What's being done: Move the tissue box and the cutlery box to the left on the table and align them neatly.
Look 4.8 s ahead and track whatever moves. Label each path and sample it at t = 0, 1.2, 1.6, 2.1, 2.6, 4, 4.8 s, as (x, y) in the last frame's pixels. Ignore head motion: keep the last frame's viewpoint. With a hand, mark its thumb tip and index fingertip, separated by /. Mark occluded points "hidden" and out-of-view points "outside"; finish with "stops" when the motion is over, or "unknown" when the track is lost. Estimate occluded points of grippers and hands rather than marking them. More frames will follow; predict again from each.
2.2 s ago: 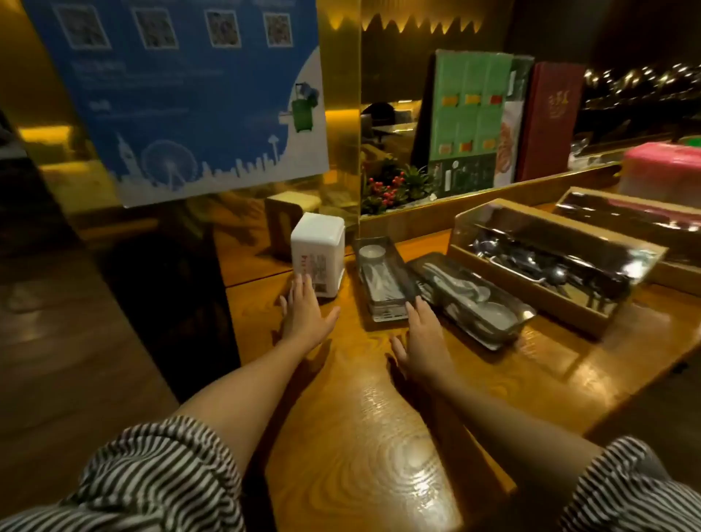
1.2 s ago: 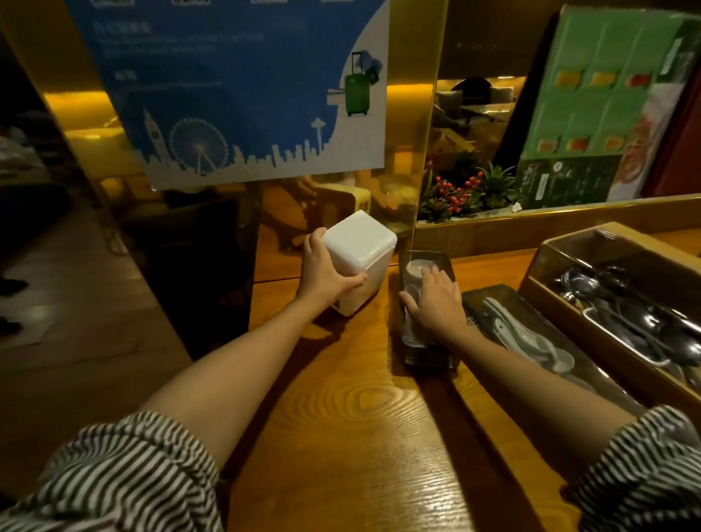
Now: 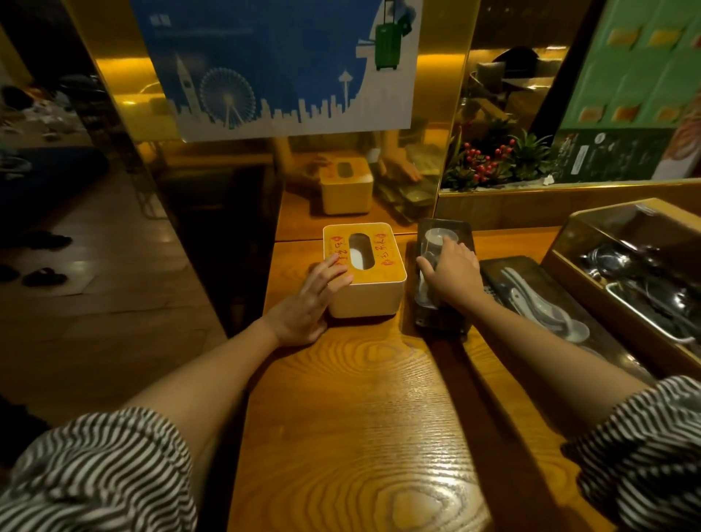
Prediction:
dark translucent plastic cutlery box: (553, 315) (553, 315) (553, 315) (556, 324) (526, 303) (525, 285) (525, 285)
left hand: (329, 316)/(352, 273) (372, 337)/(328, 319) (372, 339)/(327, 319) (371, 344)/(327, 320) (372, 347)/(330, 320) (430, 391)/(394, 356) outside/(663, 305)
right hand: (419, 256)/(444, 239) (411, 299)/(436, 263) (420, 310)/(438, 271) (512, 341)/(533, 305) (529, 362)/(537, 304) (595, 393)/(620, 328) outside

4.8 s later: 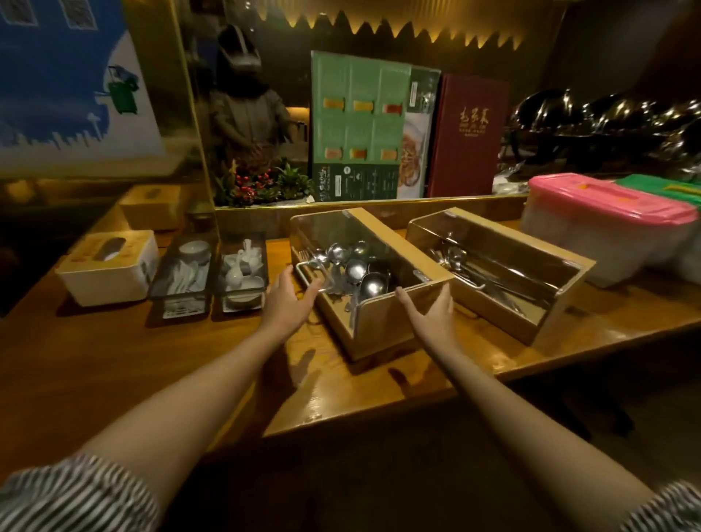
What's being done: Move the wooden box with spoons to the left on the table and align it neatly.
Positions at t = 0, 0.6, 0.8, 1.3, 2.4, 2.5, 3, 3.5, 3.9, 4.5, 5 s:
wooden box full of metal spoons: (367, 280) (364, 282) (363, 283) (365, 286) (372, 293) (371, 294) (371, 293) (372, 295) (374, 295) (372, 301) (365, 305)
left hand: (319, 279)/(290, 264) (311, 223)/(287, 214) (310, 217)/(289, 214) (309, 217)/(297, 218) (300, 234)/(285, 235) (298, 235)/(284, 236) (298, 236)/(278, 235) (293, 233)/(289, 241) (293, 232)/(291, 242) (287, 242)/(289, 249) (278, 257)/(278, 266)
right hand: (395, 289)/(446, 282) (417, 268)/(454, 284) (419, 266)/(456, 282) (428, 275)/(464, 280) (463, 271)/(482, 266) (463, 271)/(481, 266) (467, 263)/(484, 257) (460, 268)/(472, 264) (456, 270)/(476, 267) (461, 273)/(475, 267) (458, 271)/(466, 261)

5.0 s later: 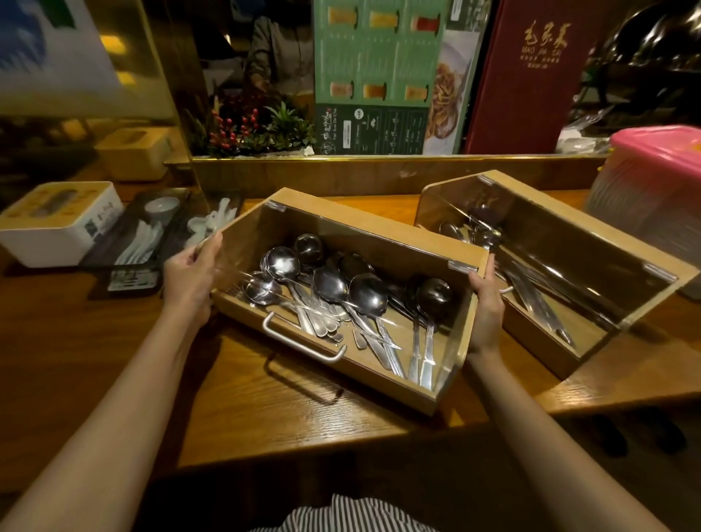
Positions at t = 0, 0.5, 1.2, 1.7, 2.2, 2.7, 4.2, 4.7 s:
wooden box full of metal spoons: (348, 295) (347, 287) (353, 276) (353, 278) (350, 279) (359, 258) stops
left hand: (220, 232)/(227, 241) (217, 240)/(225, 247) (225, 243)/(230, 247) (227, 243)/(232, 251) (223, 245)/(232, 249) (237, 245)/(241, 243) (251, 242)/(244, 243) (256, 250)/(241, 248)
right hand: (470, 270)/(489, 253) (464, 258)/(469, 243) (466, 234)/(450, 234) (469, 235)/(472, 221) (465, 281)/(466, 270) (469, 241)/(468, 234) (472, 235)/(462, 237) (478, 248)/(472, 246)

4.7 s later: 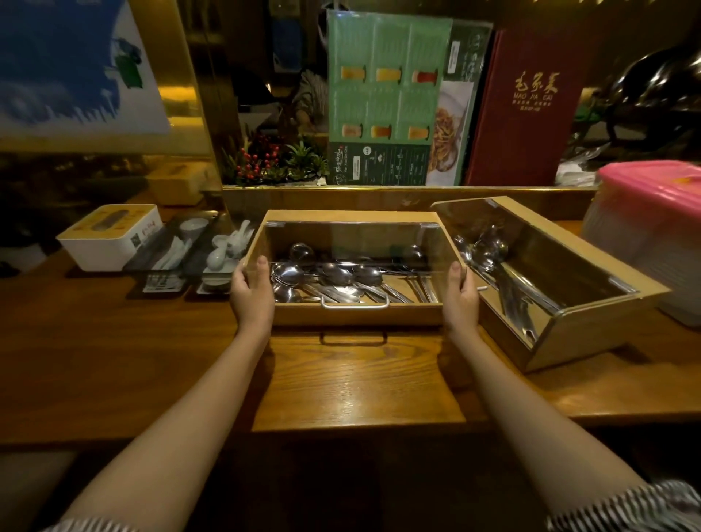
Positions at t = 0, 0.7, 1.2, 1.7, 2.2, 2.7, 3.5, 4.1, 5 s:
wooden box full of metal spoons: (355, 271) (353, 270) (351, 270) (394, 266) stops
wooden box with a few metal ladles: (542, 279) (542, 279) (542, 279) (542, 279) (542, 279) (536, 276) (521, 270) (551, 268) (566, 268)
left hand: (262, 258)/(251, 257) (253, 261)/(249, 258) (252, 265)/(243, 255) (333, 248)/(301, 226) (502, 247)/(468, 218) (494, 232)/(475, 214) (475, 212)/(449, 217) (500, 212)/(466, 215) (493, 222)/(467, 233)
right hand: (454, 264)/(455, 264) (455, 264)/(449, 264) (451, 260)/(454, 259) (530, 279)/(550, 257) (547, 309)/(617, 280) (533, 309)/(620, 281) (542, 294)/(610, 307) (652, 287)/(694, 284) (685, 271)/(692, 254)

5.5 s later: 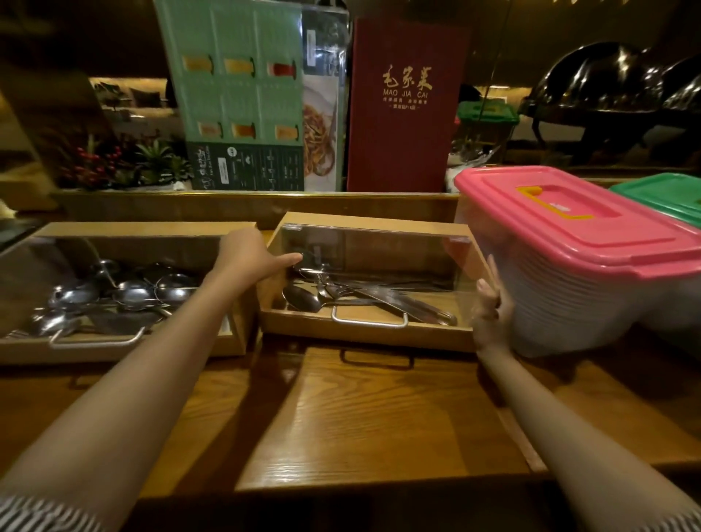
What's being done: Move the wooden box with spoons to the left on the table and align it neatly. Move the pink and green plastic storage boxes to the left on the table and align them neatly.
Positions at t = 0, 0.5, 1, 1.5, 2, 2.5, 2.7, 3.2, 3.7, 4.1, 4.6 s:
wooden box with a few metal ladles: (372, 283) (365, 283) (361, 283) (358, 284) (348, 285) stops
plastic storage box with pink lid: (572, 258) (572, 258) (572, 258) (572, 258) (572, 258) (572, 258) (552, 255) (544, 254) (542, 257) (554, 259) (553, 260)
plastic storage box with green lid: (670, 230) (670, 230) (670, 230) (670, 230) (670, 230) (670, 230) (670, 230) (670, 230) (670, 230) (670, 230) outside
left hand: (296, 252)/(263, 264) (288, 265)/(253, 277) (285, 266)/(243, 270) (321, 294)/(285, 270) (355, 313)/(322, 268) (534, 296)/(494, 266) (602, 252)/(547, 243) (564, 245)/(546, 230) (543, 236)/(536, 228) (567, 226)/(526, 209) outside
right hand: (482, 279)/(486, 256) (475, 276)/(472, 254) (472, 275)/(467, 252) (475, 277)/(485, 262) (536, 324)/(544, 310) outside outside (694, 234)/(682, 223) (680, 241)/(680, 228) outside outside

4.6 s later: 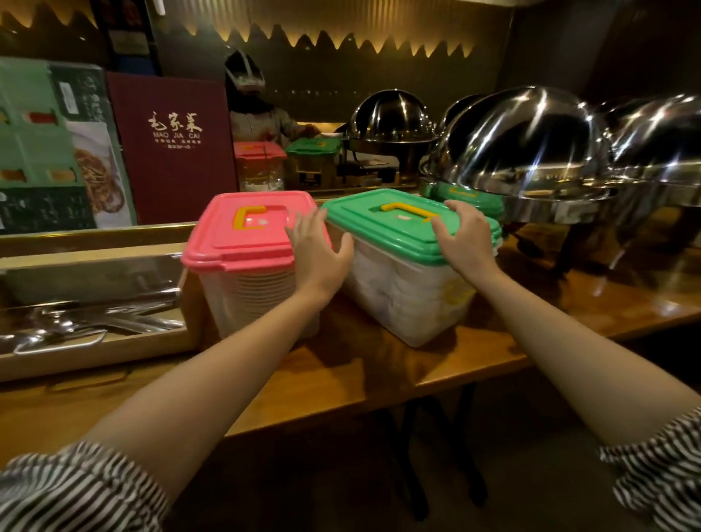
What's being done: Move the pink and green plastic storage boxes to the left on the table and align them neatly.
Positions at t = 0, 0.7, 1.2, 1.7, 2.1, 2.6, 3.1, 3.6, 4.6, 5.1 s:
plastic storage box with green lid: (412, 261) (396, 264) (387, 262) (376, 262) (375, 261) (373, 260) (373, 259) (369, 255) (356, 234) (353, 231)
left hand: (347, 234)/(326, 209) (474, 260)/(450, 234) (439, 266)/(416, 239) (410, 263)/(386, 238) (409, 235)/(390, 234) (400, 232)/(387, 230) (405, 283)/(392, 232) (400, 269)/(384, 232) (378, 239)/(365, 196) (372, 237)/(361, 194)
right hand: (433, 218)/(445, 206) (476, 258)/(471, 230) (455, 261)/(455, 239) (429, 266)/(438, 240) (421, 268)/(420, 235) (416, 266)/(418, 233) (419, 254)/(422, 231) (407, 256)/(418, 228) (382, 228)/(396, 193) (378, 225)/(391, 192)

